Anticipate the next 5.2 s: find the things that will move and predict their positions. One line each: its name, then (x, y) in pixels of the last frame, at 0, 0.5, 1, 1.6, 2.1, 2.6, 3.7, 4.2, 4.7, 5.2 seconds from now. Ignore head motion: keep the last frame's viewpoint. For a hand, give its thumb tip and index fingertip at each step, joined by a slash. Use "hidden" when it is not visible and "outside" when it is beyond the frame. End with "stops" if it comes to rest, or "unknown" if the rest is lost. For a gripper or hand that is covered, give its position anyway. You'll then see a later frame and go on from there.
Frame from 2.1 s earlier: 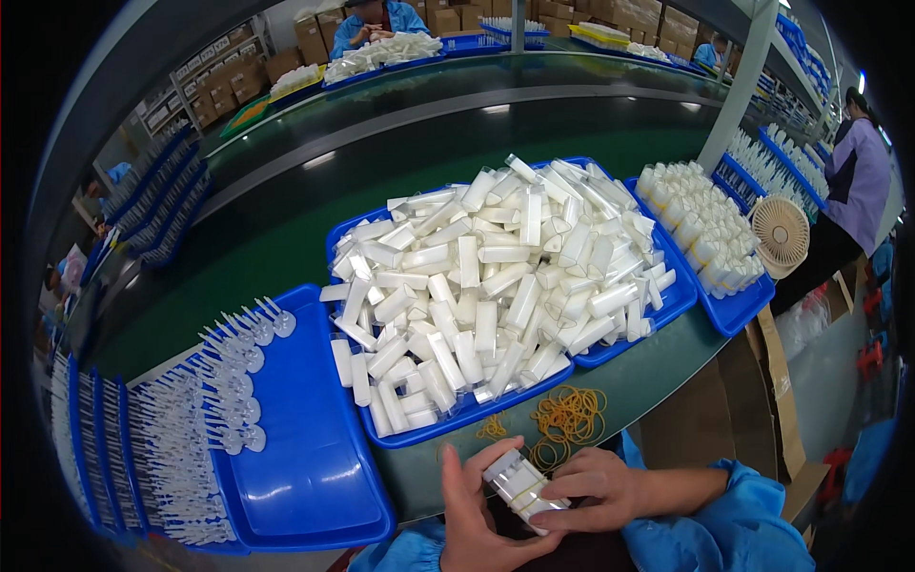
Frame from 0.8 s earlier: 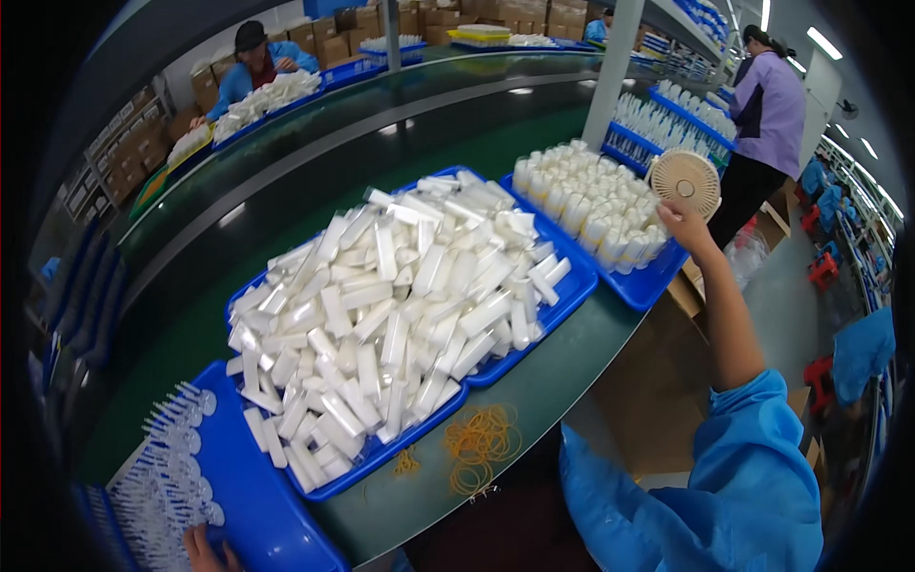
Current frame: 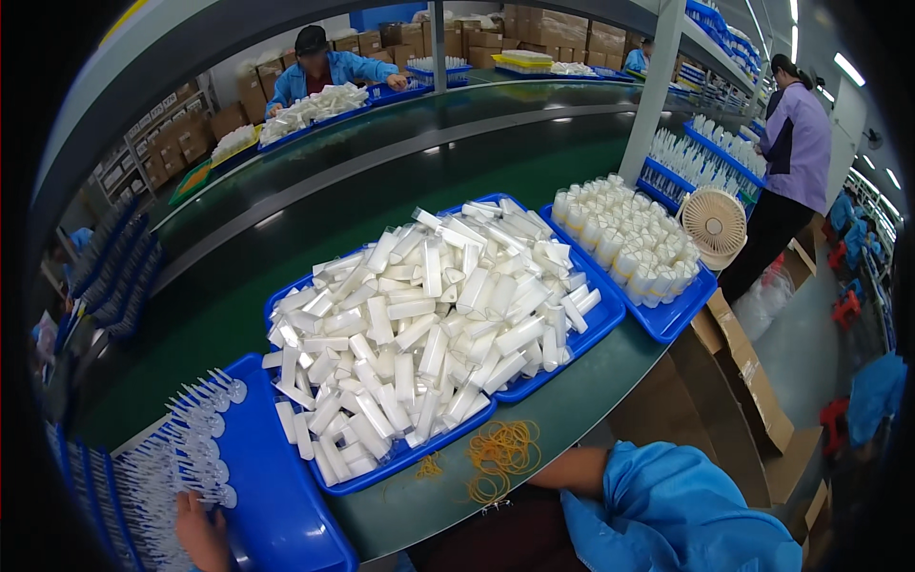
clear plastic pronged base: hidden hidden (183, 501) (318, 538) (372, 499) (412, 501) (430, 519) (424, 544) (361, 523) (415, 512)
white wedge-shaped plastic tube: hidden hidden hidden hidden hidden (450, 415) (462, 467) (429, 522) (361, 482) (434, 480)
white wedge-shaped plastic tube: hidden hidden hidden hidden hidden hidden hidden hidden (358, 401) (410, 405)
left hand: (213, 521)/(189, 492) (207, 514)/(188, 488) (198, 510)/(189, 507) (303, 542)/(302, 534) (394, 515)/(361, 481) (426, 517)/(415, 496) (430, 544)/(445, 542) (424, 545)/(410, 537) (378, 523)/(348, 513) (426, 530)/(424, 521)
right hand: (469, 437)/(463, 426) (502, 459)/(495, 447) (452, 499)/(452, 482) (455, 441)/(433, 434) (437, 434)/(427, 426) (446, 412)/(444, 385) (454, 439)/(455, 443) (415, 507)/(390, 495) (395, 420)/(363, 412) (390, 412)/(382, 363)

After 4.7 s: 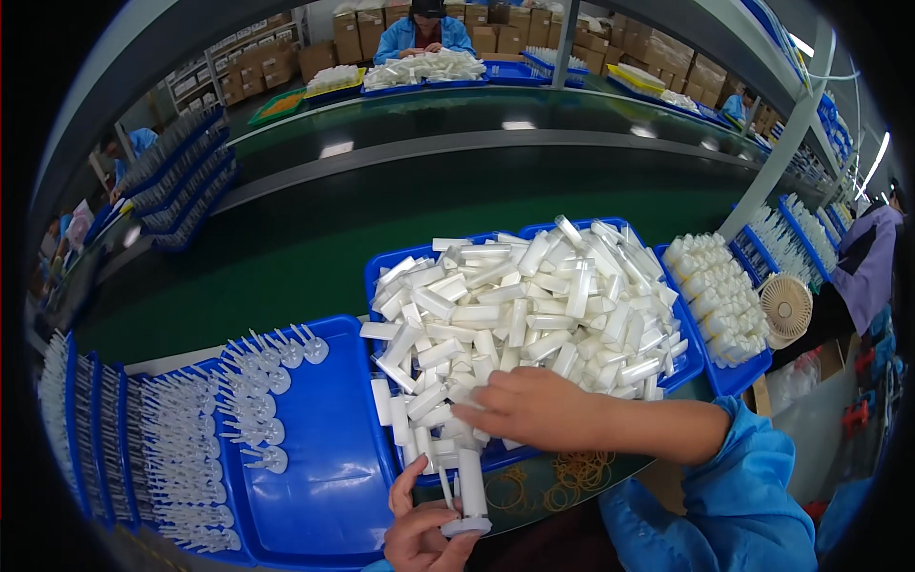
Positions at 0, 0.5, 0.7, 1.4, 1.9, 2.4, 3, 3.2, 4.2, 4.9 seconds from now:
clear plastic pronged base: (463, 523) (518, 517) (515, 517) (521, 521) (526, 525) (480, 526) (481, 524) (497, 520) (508, 520) (482, 518)
white wedge-shaped plastic tube: (472, 483) (545, 490) (542, 491) (550, 501) (554, 522) (503, 486) (497, 484) (519, 485) (531, 494) (489, 476)
white wedge-shaped plastic tube: (469, 396) (540, 417) (544, 418) (563, 441) (572, 474) (482, 485) (486, 481) (496, 480) (501, 483) hidden
white wedge-shaped plastic tube: hidden hidden hidden hidden hidden hidden (452, 370) (517, 411) (535, 452) hidden
left hand: (479, 524)/(453, 513) (523, 534)/(528, 527) (520, 531)/(525, 527) (526, 540)/(528, 537) (522, 547)/(533, 547) (492, 524)/(470, 517) (485, 529)/(477, 520) (506, 529)/(503, 520) (520, 528)/(523, 528) (490, 515)/(470, 512)
right hand: (503, 422)/(474, 409) (528, 423)/(510, 367) (540, 412)/(515, 366) (550, 452)/(533, 429) (559, 491)/(561, 474) (459, 436)/(437, 393) (455, 388)/(447, 371) (500, 406)/(489, 394) (530, 445)/(529, 434) (473, 363)/(461, 332)

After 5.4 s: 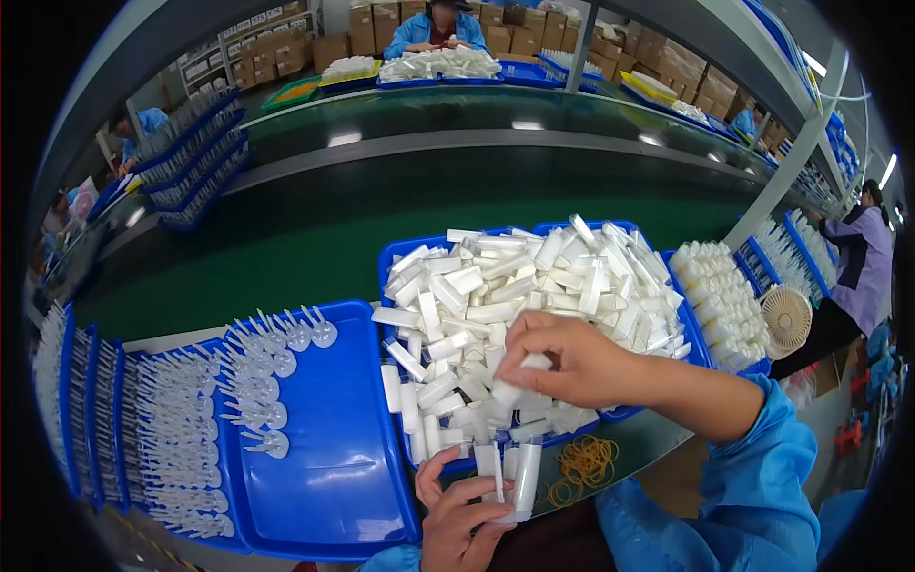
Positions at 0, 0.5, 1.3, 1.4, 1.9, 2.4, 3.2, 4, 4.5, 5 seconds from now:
clear plastic pronged base: (508, 515) (524, 514) (532, 535) (530, 529) (533, 550) hidden hidden hidden hidden hidden
white wedge-shaped plastic tube: (526, 478) (547, 481) (563, 500) (559, 500) (548, 532) (504, 538) (451, 523) (516, 499) (533, 535) hidden
white wedge-shaped plastic tube: (520, 380) (532, 426) (558, 459) (555, 462) hidden hidden hidden hidden hidden hidden
yellow rubber band: hidden hidden hidden hidden hidden hidden (492, 503) (492, 542) (534, 506) hidden
banded bundle of white tubes: hidden hidden hidden hidden hidden (500, 538) (436, 519) (505, 497) (523, 526) (629, 472)
left hand: (512, 510)/(513, 494) (525, 515)/(523, 507) (539, 530)/(542, 529) (539, 526)/(530, 527) outside/(489, 465) (535, 551)/(514, 515) (488, 520)/(469, 508) (527, 509)/(433, 431) (537, 511)/(490, 474) (428, 527)/(407, 471)
right hand: (512, 379)/(503, 371) (525, 423)/(523, 410) (542, 456)/(551, 452) (543, 459)/(548, 452) (547, 534)/(539, 517) (512, 571)/(489, 556) (517, 502)/(509, 492) outside/(527, 571) (549, 522)/(512, 486) (628, 489)/(629, 461)

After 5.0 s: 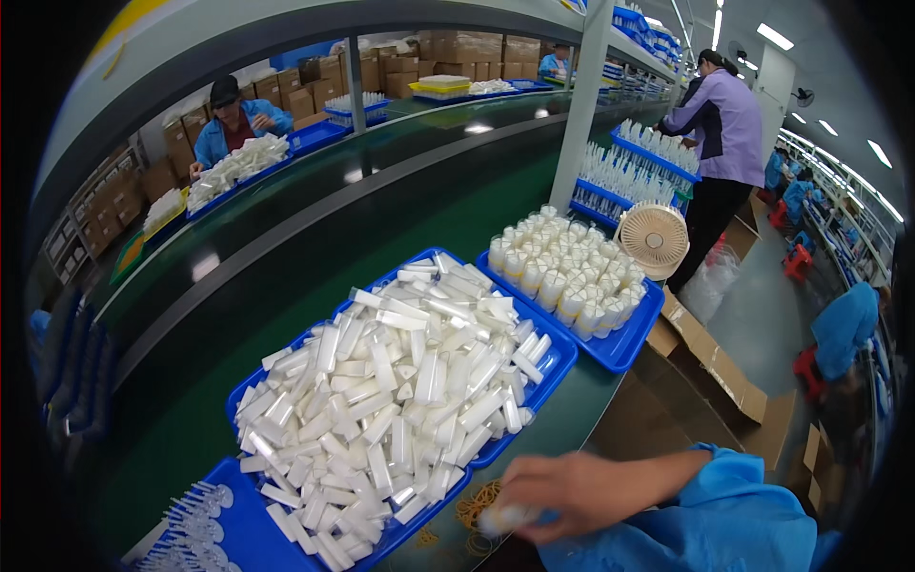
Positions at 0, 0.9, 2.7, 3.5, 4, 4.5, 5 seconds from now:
banded bundle of white tubes: (509, 516) (660, 270) hidden hidden hidden hidden hidden
clear plastic pronged base: hidden hidden hidden outside (390, 570) outside outside
white wedge-shaped plastic tube: hidden hidden hidden hidden (318, 356) (385, 483) (404, 503)
left hand: outside outside outside outside outside/(380, 571) outside outside
right hand: (523, 528)/(498, 510) (659, 266)/(670, 252) (628, 335)/(624, 343) (599, 337)/(592, 336) (341, 352)/(317, 348) (390, 482)/(351, 466) (401, 495)/(375, 485)

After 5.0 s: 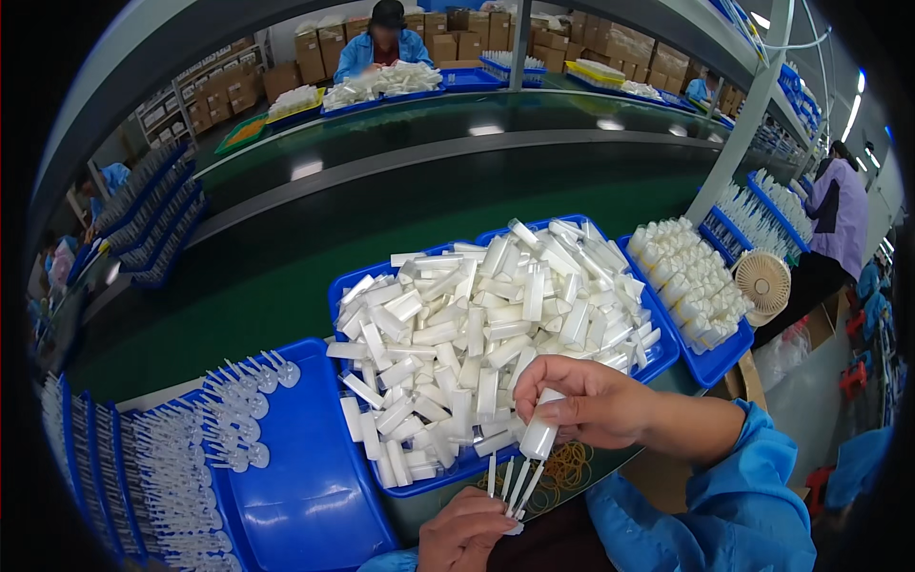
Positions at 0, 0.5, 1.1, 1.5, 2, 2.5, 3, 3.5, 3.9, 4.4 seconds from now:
clear plastic pronged base: (509, 515) (515, 517) (482, 513) (489, 514) (499, 509) (507, 521) (506, 525) (499, 536) (467, 538) (470, 523)
white wedge-shaped plastic tube: (542, 425) (550, 470) (486, 473) (498, 479) (520, 481) (534, 497) (532, 507) (513, 515) (491, 500) (476, 476)
white wedge-shaped plastic tube: hidden hidden (423, 302) (468, 364) (505, 415) (532, 448) (518, 471) (494, 512) (468, 491) (462, 475)
white wedge-shaped plastic tube: hidden hidden hidden hidden hidden hidden hidden hidden (423, 250) (449, 328)
left hand: (504, 525)/(510, 521) (520, 534)/(524, 531) (489, 520)/(468, 508) (489, 520)/(492, 511) (502, 514)/(505, 513) (510, 527)/(518, 527) (504, 535)/(518, 539) (493, 528)/(472, 528) (473, 535)/(453, 524) (469, 524)/(462, 519)
right hand: (546, 415)/(517, 400) (555, 471)/(547, 461) (452, 326)/(435, 312) (456, 388)/(441, 349) (483, 402)/(477, 406) (515, 438)/(515, 431) (509, 472)/(507, 460) (474, 499)/(454, 495) (424, 253)/(420, 237) (435, 342)/(423, 329)

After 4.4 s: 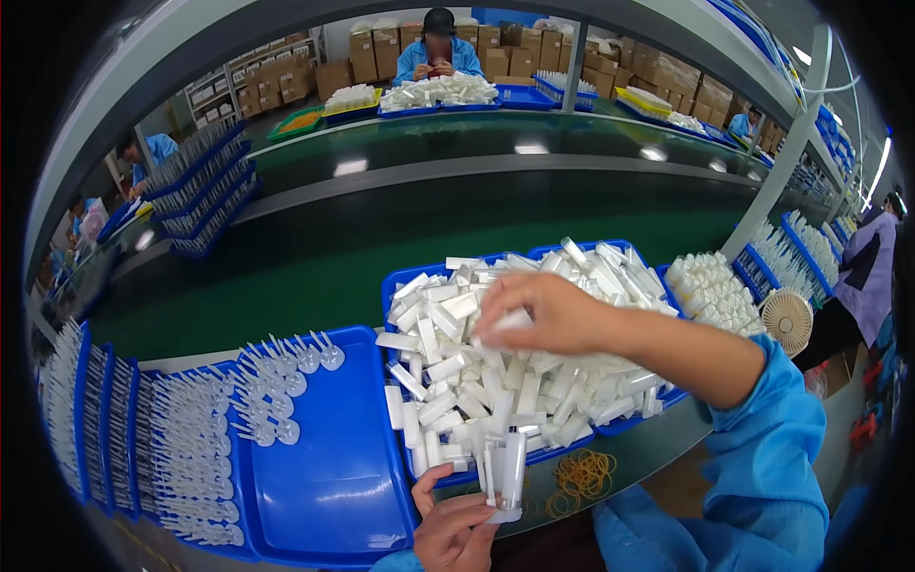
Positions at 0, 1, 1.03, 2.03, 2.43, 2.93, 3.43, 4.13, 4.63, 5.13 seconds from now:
clear plastic pronged base: (500, 513) (536, 514) (536, 516) (498, 522) (517, 518) (540, 522) (552, 539) hidden hidden hidden
white wedge-shaped plastic tube: (513, 469) (557, 478) (561, 483) (516, 476) (526, 476) (561, 483) (580, 506) (569, 553) (555, 540) (547, 511)
white wedge-shaped plastic tube: (500, 466) (530, 478) (532, 482) hidden hidden hidden hidden hidden hidden hidden
white wedge-shaped plastic tube: (506, 327) (554, 436) (559, 441) (499, 480) hidden hidden hidden hidden hidden hidden
white wedge-shaped plastic tube: hidden hidden hidden (437, 293) (479, 343) (542, 429) (574, 465) (555, 546) hidden hidden
left hand: (499, 515)/(494, 509) (529, 513)/(533, 514) (531, 516)/(535, 517) (503, 521)/(485, 514) (522, 520)/(511, 517) (547, 523)/(538, 516) (559, 542)/(548, 535) outside/(563, 487) (585, 559)/(579, 532) (581, 516)/(568, 501)
right hand: (492, 339)/(481, 325) (549, 426)/(551, 421) (551, 423)/(554, 422) (434, 311)/(427, 281) (470, 325)/(452, 313) (533, 416)/(514, 411) (562, 451)/(555, 452) outside/(567, 561) (612, 465)/(618, 452) (602, 491)/(609, 482)

